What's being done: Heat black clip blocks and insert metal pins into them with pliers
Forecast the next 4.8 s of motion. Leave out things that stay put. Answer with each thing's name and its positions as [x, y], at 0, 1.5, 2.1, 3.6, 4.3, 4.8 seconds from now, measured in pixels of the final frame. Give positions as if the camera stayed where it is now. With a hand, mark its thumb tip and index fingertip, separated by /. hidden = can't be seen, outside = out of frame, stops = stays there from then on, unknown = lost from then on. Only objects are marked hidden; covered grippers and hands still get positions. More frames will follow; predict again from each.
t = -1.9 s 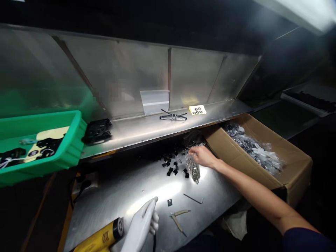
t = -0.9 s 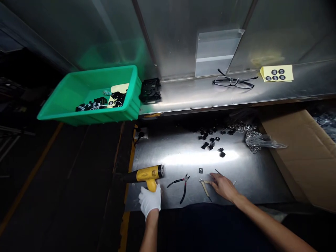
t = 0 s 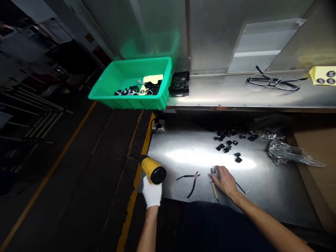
yellow heat gun: [152, 169] [159, 164] stops
black and red handled pliers: [195, 176] [195, 172] [204, 167] [206, 191] [205, 200] [205, 201]
black clip block: [213, 170] [214, 171] [214, 163] [220, 187] [213, 192] [212, 192]
left hand: [159, 178]/[152, 175] [193, 181]/[193, 178] [198, 176]/[199, 172] [203, 195]/[202, 193] [204, 203]/[199, 203] [204, 204]/[199, 202]
right hand: [213, 175]/[215, 169] [215, 171]/[213, 170] [216, 162]/[214, 163] [224, 192]/[220, 187] [215, 195]/[213, 196] [214, 196]/[213, 197]

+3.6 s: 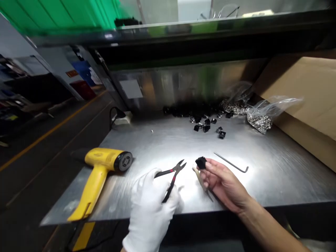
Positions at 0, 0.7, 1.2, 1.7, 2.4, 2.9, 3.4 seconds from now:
black and red handled pliers: [175, 170] [181, 178] [181, 178] [180, 177] stops
black clip block: [201, 163] [190, 178] [188, 179] [187, 177] [186, 175] [184, 176] [183, 178]
left hand: [173, 185]/[174, 185] [175, 201]/[168, 207] [175, 202]/[168, 204] unknown
right hand: [205, 162]/[200, 162] [194, 176]/[191, 181] [192, 177]/[192, 184] [190, 176]/[188, 179] [189, 172]/[188, 179] [187, 175]/[187, 180] [182, 180]/[188, 180]

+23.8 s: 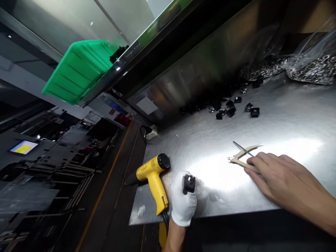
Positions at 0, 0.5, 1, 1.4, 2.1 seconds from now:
black and red handled pliers: [186, 185] [188, 185] [194, 180] [191, 181] [199, 183]
black clip block: [191, 183] [193, 184] [201, 182] [198, 182] [209, 187]
metal hex key: [247, 152] [248, 151] [250, 149] [251, 148] [241, 171]
cream handled nippers: [237, 160] [246, 150] [258, 137] stops
left hand: [192, 179]/[193, 183] [194, 180]/[194, 183] [201, 176]/[198, 179] [199, 177]/[196, 178] [203, 180]/[200, 181]

